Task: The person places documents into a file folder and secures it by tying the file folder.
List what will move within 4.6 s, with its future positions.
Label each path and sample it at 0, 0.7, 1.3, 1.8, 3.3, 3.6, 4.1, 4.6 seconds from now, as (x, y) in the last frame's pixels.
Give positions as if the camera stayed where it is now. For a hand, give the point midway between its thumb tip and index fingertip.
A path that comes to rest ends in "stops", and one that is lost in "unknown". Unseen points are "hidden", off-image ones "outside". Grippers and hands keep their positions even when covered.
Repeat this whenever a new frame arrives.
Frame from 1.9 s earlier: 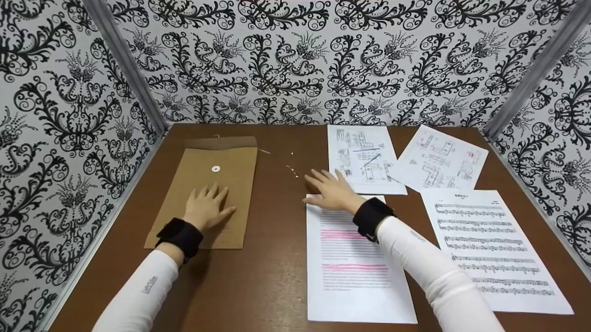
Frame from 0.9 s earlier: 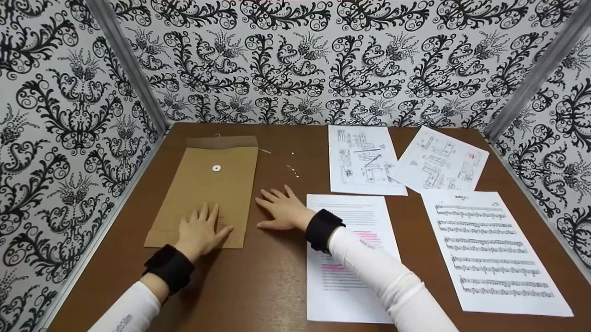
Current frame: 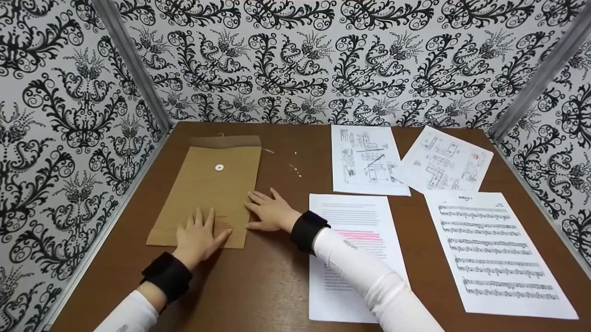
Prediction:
brown string-tie file envelope: (211, 190) (211, 191) (213, 193) (216, 195) (224, 205) stops
left hand: (222, 223) (218, 224) (217, 223) (215, 222) (214, 231) stops
right hand: (246, 216) (244, 221) (244, 227) (244, 234) (258, 220) (267, 206) (270, 203) (269, 209)

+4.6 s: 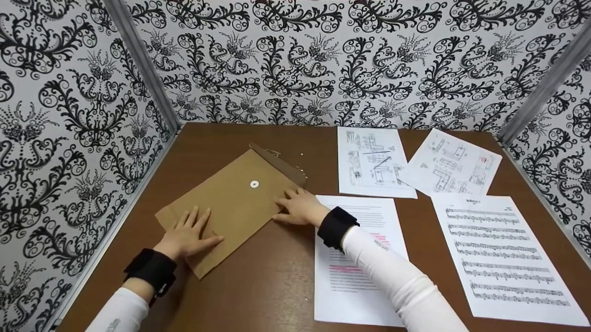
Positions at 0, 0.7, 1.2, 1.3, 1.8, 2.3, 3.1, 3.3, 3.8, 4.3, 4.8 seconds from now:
right hand: (275, 210) (271, 223) (269, 231) (268, 233) (264, 244) (259, 251) (274, 225) (286, 212) (299, 212) (298, 218) (297, 219)

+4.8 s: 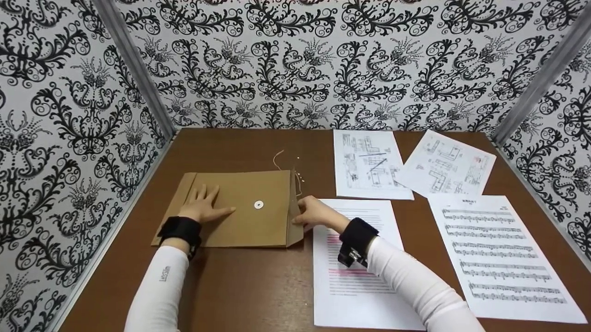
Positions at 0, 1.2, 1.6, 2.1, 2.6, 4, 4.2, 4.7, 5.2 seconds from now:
brown string-tie file envelope: (231, 208) (233, 200) (233, 198) (230, 197) (229, 196) (227, 195) (229, 195) (228, 196) (226, 191)
left hand: (227, 200) (224, 193) (237, 189) (266, 188) (272, 189) (263, 181) (264, 180) (261, 177) (262, 175)
right hand: (294, 223) (289, 202) (289, 200) (287, 200) (286, 200) (284, 202) (284, 204) stops

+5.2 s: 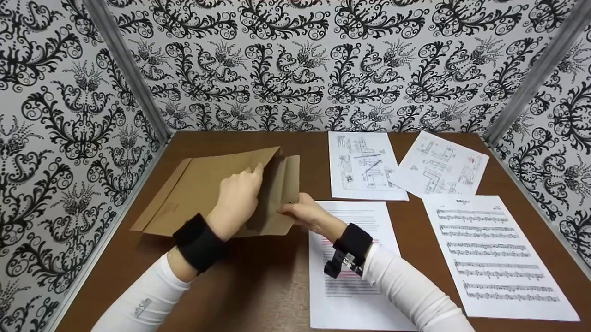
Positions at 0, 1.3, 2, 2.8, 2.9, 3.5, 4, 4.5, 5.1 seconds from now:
brown string-tie file envelope: (220, 194) (220, 211) stops
left hand: (256, 178) (267, 196) (274, 206) (274, 212) (274, 213) (284, 217) (303, 230) (322, 247) (324, 262)
right hand: (279, 211) (287, 211) (287, 205) (287, 204) (288, 205) (309, 207) (333, 207) (366, 206) (388, 206)

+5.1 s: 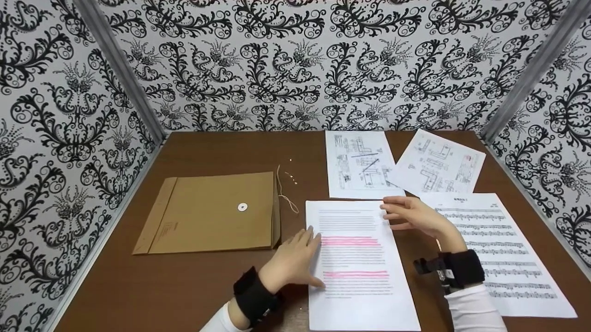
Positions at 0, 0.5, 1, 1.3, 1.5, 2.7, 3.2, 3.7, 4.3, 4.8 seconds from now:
stack of text pages with pink highlighting: (355, 260) (355, 260) (355, 260) (355, 259) (355, 259) (355, 257) (356, 256) (357, 253) (364, 241) (364, 234)
right hand: (386, 206) (388, 207) (389, 206) (389, 205) (388, 205) (375, 221) (368, 229) (369, 223) (380, 210) (385, 203)

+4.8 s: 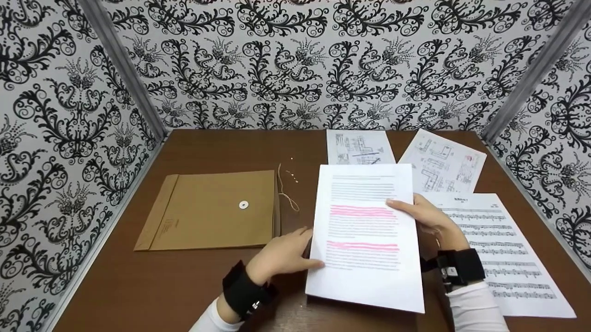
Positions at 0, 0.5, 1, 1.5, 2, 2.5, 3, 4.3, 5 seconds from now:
stack of text pages with pink highlighting: (365, 232) (355, 220) (350, 216) (344, 219) (335, 222) (333, 224) (341, 208) (336, 193) (327, 195)
left hand: (323, 248) (313, 221) (306, 211) (300, 211) (292, 212) (291, 213) (284, 205) (295, 200) (282, 196)
right hand: (386, 202) (383, 194) (384, 190) (389, 190) (390, 189) (389, 192) (401, 186) (402, 182) (390, 192)

